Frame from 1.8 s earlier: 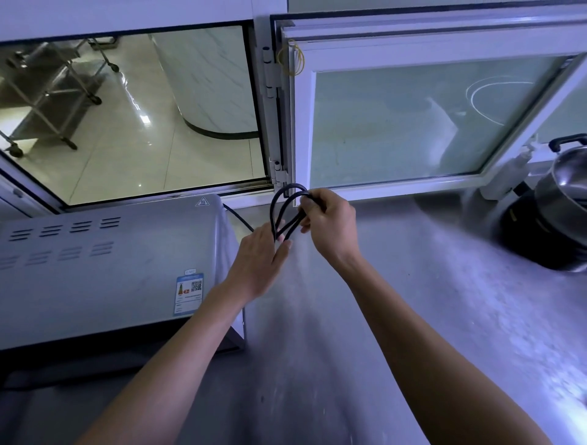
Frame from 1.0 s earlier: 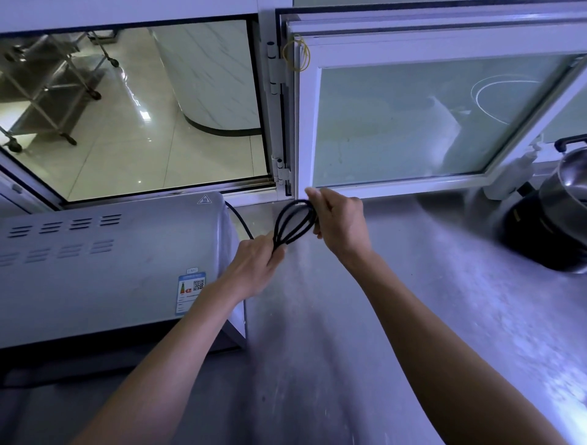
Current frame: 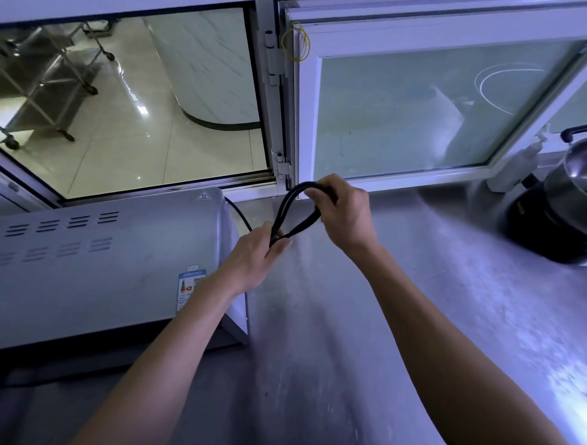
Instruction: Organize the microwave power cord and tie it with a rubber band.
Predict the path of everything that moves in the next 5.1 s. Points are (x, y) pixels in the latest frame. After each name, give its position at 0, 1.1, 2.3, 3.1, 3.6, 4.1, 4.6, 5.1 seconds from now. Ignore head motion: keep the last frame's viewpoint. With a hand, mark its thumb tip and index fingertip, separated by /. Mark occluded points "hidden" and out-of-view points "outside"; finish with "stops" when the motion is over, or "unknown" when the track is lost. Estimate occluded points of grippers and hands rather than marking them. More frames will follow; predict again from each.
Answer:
black power cord: (279, 228) (273, 168) (257, 117) (269, 191) (282, 210) (282, 218) (280, 221) (289, 225)
yellow rubber band: (295, 44) (295, 44) (291, 42) (328, 193) (347, 231) (345, 218) (329, 211) (310, 197)
left hand: (289, 237)/(281, 244) (272, 185)/(274, 202) (260, 132)/(263, 152) (269, 206)/(267, 224) (279, 222)/(272, 237) (280, 227)/(271, 243) (277, 230)/(273, 245) (280, 235)/(279, 246)
right hand: (311, 189)/(319, 198) (295, 124)/(298, 134) (302, 39)/(297, 55) (328, 186)/(329, 196) (345, 201)/(340, 211) (352, 200)/(341, 204) (336, 211)/(327, 184) (307, 210)/(314, 178)

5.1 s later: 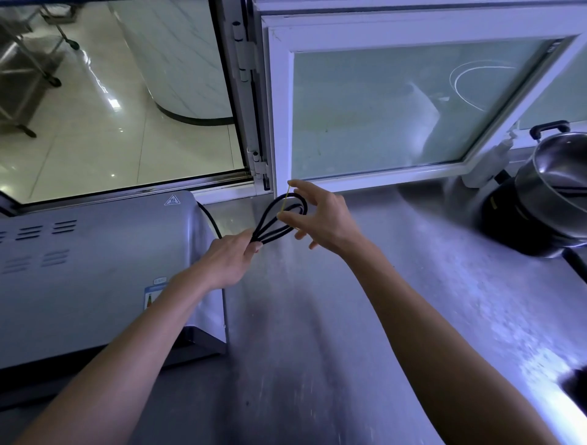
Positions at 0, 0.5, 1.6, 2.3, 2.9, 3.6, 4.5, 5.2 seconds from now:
black power cord: (265, 229) (262, 228) (264, 230) (259, 218) (250, 211) (248, 210) (267, 228) (275, 240)
yellow rubber band: (285, 201) (275, 206) (275, 208) (264, 201) (253, 225) (283, 235) (288, 240) (286, 247)
left hand: (255, 240)/(255, 252) (255, 238)/(250, 250) (256, 241)/(252, 246) (254, 232)/(256, 236) (246, 223)/(239, 239) (244, 223)/(243, 239) (249, 235)/(252, 241) (258, 241)/(260, 245)
right hand: (282, 214)/(289, 180) (270, 219)/(277, 197) (269, 218)/(277, 212) (258, 216)/(268, 212) (274, 240)/(266, 241) (302, 217)/(275, 228) (312, 206)/(291, 210) (292, 225)/(291, 232)

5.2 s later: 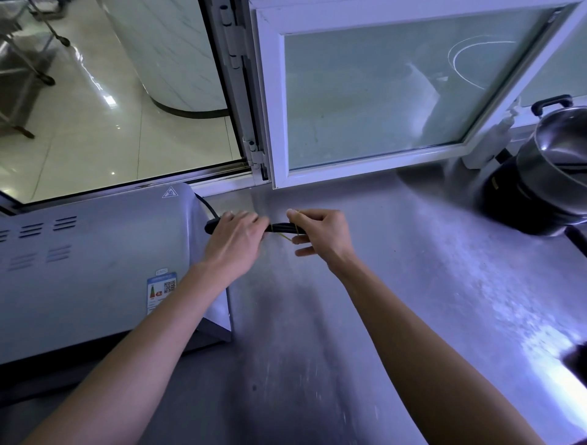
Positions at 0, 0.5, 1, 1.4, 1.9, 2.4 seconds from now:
yellow rubber band: (284, 234) (273, 229) (277, 234) (283, 233) (277, 223) (269, 222)
left hand: (257, 229)/(259, 234) (265, 231)/(263, 235) (270, 236)/(268, 235) (277, 236)/(277, 235) (272, 225)/(273, 224) (258, 226)/(265, 220)
right hand: (290, 212)/(289, 219) (292, 222)/(294, 225) (292, 233)/(293, 225) (299, 241)/(301, 223) (293, 232)/(296, 216) (287, 230)/(283, 215)

